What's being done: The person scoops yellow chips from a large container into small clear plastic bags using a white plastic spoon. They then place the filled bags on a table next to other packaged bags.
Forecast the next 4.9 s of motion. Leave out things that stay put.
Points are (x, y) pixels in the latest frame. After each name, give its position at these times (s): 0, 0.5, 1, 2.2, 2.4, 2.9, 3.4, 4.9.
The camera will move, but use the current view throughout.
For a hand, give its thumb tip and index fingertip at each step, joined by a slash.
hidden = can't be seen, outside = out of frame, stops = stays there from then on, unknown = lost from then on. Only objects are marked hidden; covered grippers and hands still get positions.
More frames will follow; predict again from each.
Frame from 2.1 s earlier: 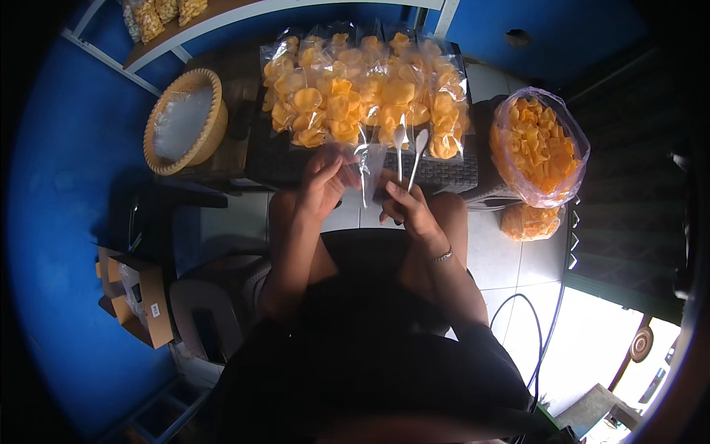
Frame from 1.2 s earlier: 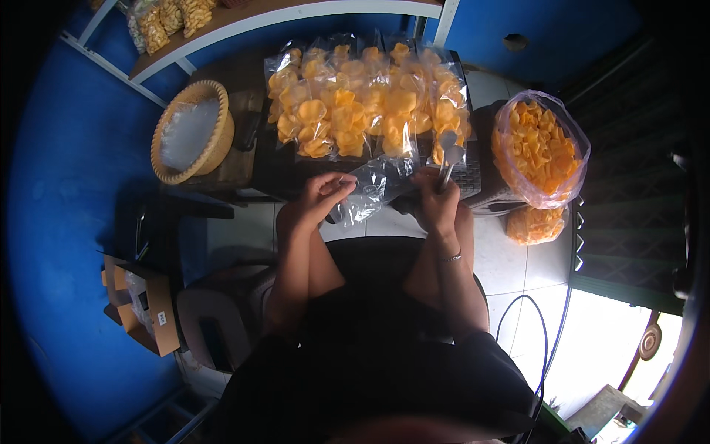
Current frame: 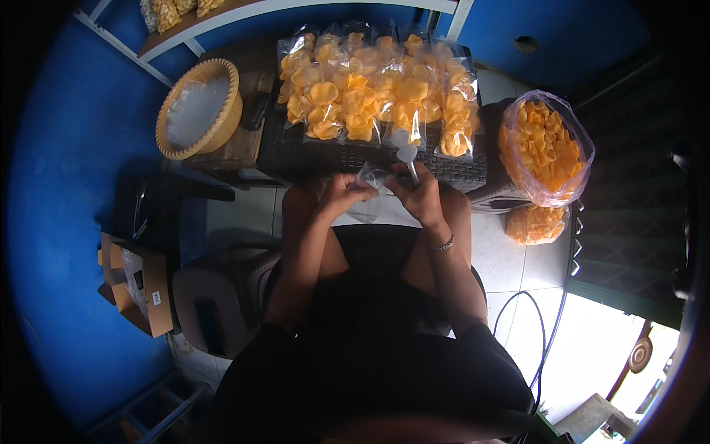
small clear plastic bag: (367, 192) (365, 193) (367, 192) (372, 200) (360, 191) (380, 198) (385, 206) (384, 188)
spoon-tipped serving tongs: (410, 166) (389, 172) (389, 177) (406, 166) (416, 165) (396, 180) (404, 189) (486, 167)
left hand: (376, 195)/(370, 192) (375, 200)/(371, 190) (368, 207)/(364, 192) (373, 217)/(362, 187) (373, 201)/(356, 170) (388, 213)/(380, 175) (389, 217)/(386, 190) (388, 208)/(368, 168)
right hand: (388, 182)/(397, 169) (388, 186)/(396, 180) (385, 191)/(392, 185) (398, 187)/(401, 187) (405, 185)/(407, 181) (387, 203)/(390, 201) (398, 213)/(398, 200) (495, 188)/(493, 186)

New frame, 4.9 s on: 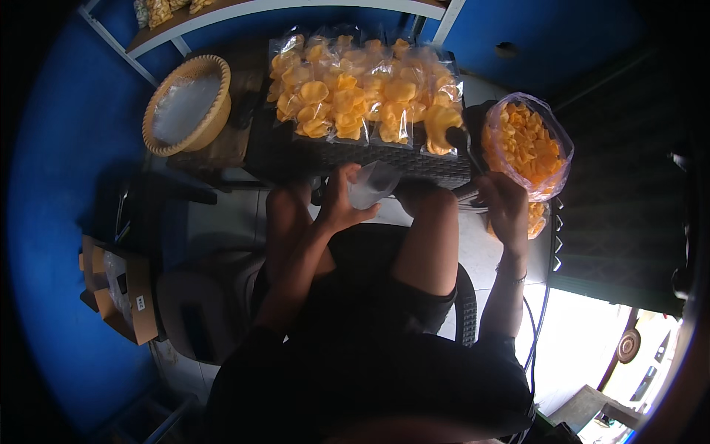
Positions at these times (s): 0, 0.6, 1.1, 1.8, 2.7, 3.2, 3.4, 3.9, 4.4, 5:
small clear plastic bag: (372, 185) (369, 184) (366, 180) (355, 175) (348, 169) (346, 170) (343, 168) (342, 168) (350, 169) (358, 174)
spoon-tipped serving tongs: (473, 162) (420, 194) (429, 186) (542, 155) (552, 156) (560, 176) (554, 182) (553, 176) (553, 156) (424, 169)
scoop of yellow chips: (440, 127) (382, 178) (359, 191) (351, 187) (346, 184) (345, 186) (342, 184) (341, 185) (341, 187) hidden
scoop of yellow chips: hidden hidden hidden hidden hidden hidden hidden hidden (535, 124) (384, 146)
left hand: (375, 205)/(357, 166) (375, 203)/(353, 161) (374, 199)/(352, 159) (373, 195)/(352, 161) (367, 190)/(346, 159) (365, 192)/(344, 160) (363, 191)/(342, 159) (363, 190)/(341, 158) (366, 190)/(341, 157) (370, 189)/(340, 154)
right hand: (482, 182)/(480, 180) (441, 209)/(440, 209) (442, 204)/(442, 195) (540, 156)/(547, 167) (548, 162)/(552, 173) (560, 180)/(567, 188) (556, 187)/(562, 193) (555, 182)/(556, 193) (555, 166)/(548, 176) (440, 180)/(435, 203)

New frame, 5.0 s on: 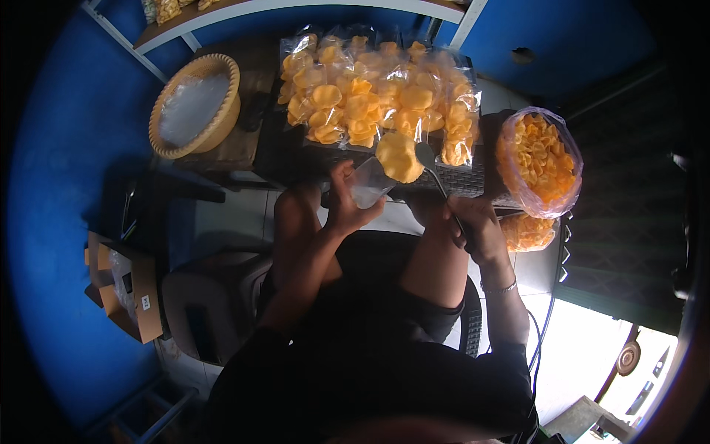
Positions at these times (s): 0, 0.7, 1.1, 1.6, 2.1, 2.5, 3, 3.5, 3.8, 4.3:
small clear plastic bag: (371, 183) (370, 184) (375, 189) (380, 186) (400, 182) (422, 218) (393, 191) (393, 200) (389, 205) (364, 174)
spoon-tipped serving tongs: (439, 184) (438, 195) (429, 201) (455, 185) (432, 190) (450, 188) (450, 188) (437, 184) (434, 190) (514, 147)
scoop of yellow chips: (399, 158) (398, 177) (388, 189) (368, 196) (390, 186) (419, 222) (391, 190) (393, 201) (390, 205) (358, 184)
left hand: (382, 198)/(352, 162) (381, 200)/(348, 162) (382, 204)/(354, 164) (387, 206)/(359, 166) (389, 220)/(361, 162) (371, 188)/(402, 217) (360, 197)/(369, 179) (367, 198)/(373, 178) (378, 209)/(383, 183) (346, 189)/(351, 170)
right hand: (455, 197)/(448, 219) (454, 209)/(450, 230) (445, 213)/(445, 230) (428, 214)/(435, 203) (424, 202)/(425, 190) (443, 208)/(441, 192) (447, 211)/(449, 200) (437, 203)/(438, 193) (429, 208)/(434, 197) (517, 158)/(511, 167)

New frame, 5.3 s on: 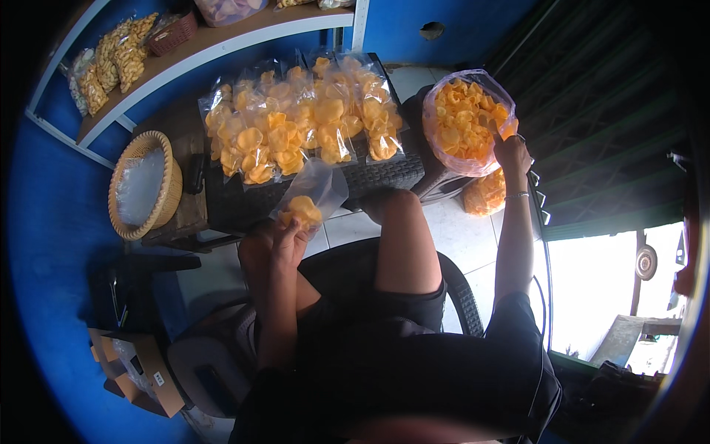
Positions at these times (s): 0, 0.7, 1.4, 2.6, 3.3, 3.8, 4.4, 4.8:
spoon-tipped serving tongs: (496, 133) (486, 131) (477, 129) (456, 117) (394, 162) (390, 164) (390, 158) (395, 153)
scoop of yellow chips: hidden hidden hidden (422, 101) (355, 154) (353, 157) (355, 150) (362, 145)
right hand: (495, 135)/(506, 144) (491, 131)/(499, 141) (484, 133)/(496, 144) (470, 133)/(463, 147) (412, 168)/(410, 189) (409, 171)/(409, 191) (408, 168)/(407, 182) (414, 166)/(412, 181)

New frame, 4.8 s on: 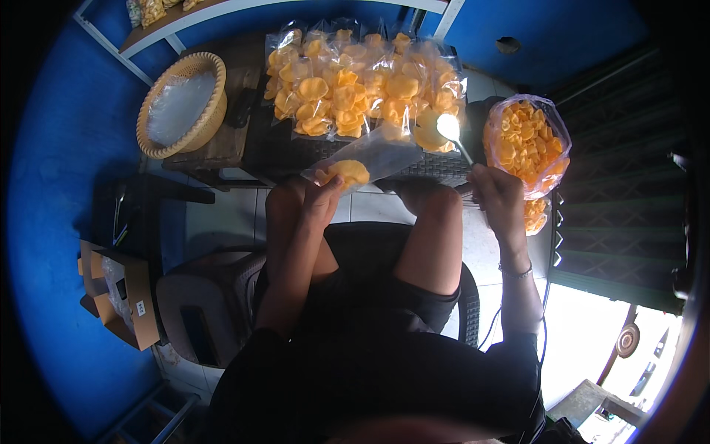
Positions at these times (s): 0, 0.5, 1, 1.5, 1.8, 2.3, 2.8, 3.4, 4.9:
small clear plastic bag: (363, 161) (361, 164) (355, 161) (358, 162) (360, 162) (370, 177) (356, 163) (358, 163) (365, 158)
spoon-tipped serving tongs: (461, 150) (451, 157) (453, 160) (446, 159) (434, 164) (420, 192) (496, 139) (540, 154) (541, 145)
scoop of yellow chips: (432, 131) (418, 138) (417, 140) (411, 139) (398, 151) (370, 179) (349, 171) hidden hidden
right hand: (476, 169)/(468, 182) (467, 172)/(460, 188) (470, 174)/(460, 192) (462, 172)/(454, 190) (452, 178)/(448, 194) (429, 189)/(429, 197) (515, 164)/(506, 165) (540, 162)/(546, 175) (544, 159)/(541, 163)

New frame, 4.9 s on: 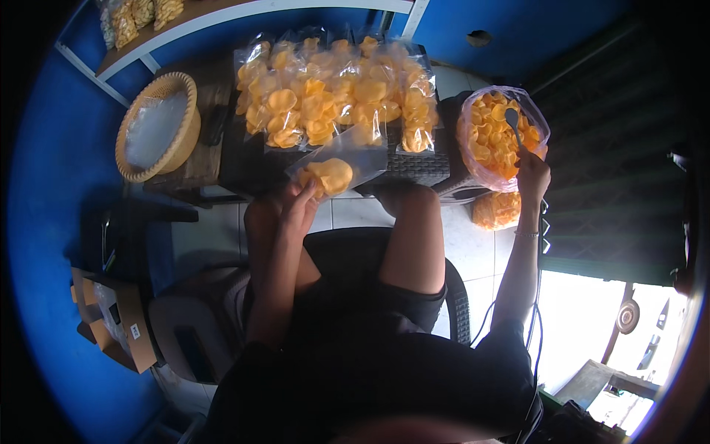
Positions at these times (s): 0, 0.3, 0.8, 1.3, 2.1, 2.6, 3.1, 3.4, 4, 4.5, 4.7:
small clear plastic bag: (338, 165) (340, 166) (337, 170) (348, 179) (335, 172) (334, 172) (332, 172) (332, 174) (336, 177) (339, 171) (332, 173)
spoon-tipped serving tongs: (517, 135) (463, 145) (415, 170) (395, 182) (490, 128) (502, 141) (517, 132) (497, 132) (426, 161) (400, 160) (386, 166)
scoop of yellow chips: hidden (430, 121) (375, 157) (347, 177) hidden hidden hidden hidden hidden hidden hidden
scoop of yellow chips: hidden hidden hidden hidden hidden hidden (493, 110) (463, 108) (378, 161) (353, 147) hidden
left hand: (312, 182)/(311, 165) (312, 181)/(313, 166) (315, 181)/(314, 165) (326, 190)/(325, 170) (310, 190)/(306, 167) (307, 193)/(308, 166) (308, 194)/(308, 167) (309, 195)/(308, 167) (317, 195)/(314, 168) (318, 190)/(326, 169) (309, 190)/(318, 171)
right hand: (521, 149)/(518, 153) (477, 165)/(468, 170) (435, 183)/(431, 187) (413, 187)/(410, 191) (500, 146)/(496, 146) (508, 147)/(516, 158) (525, 143)/(528, 152) (509, 147)/(506, 153) (450, 172)/(448, 172) (419, 177)/(419, 173) (409, 184)/(409, 175)

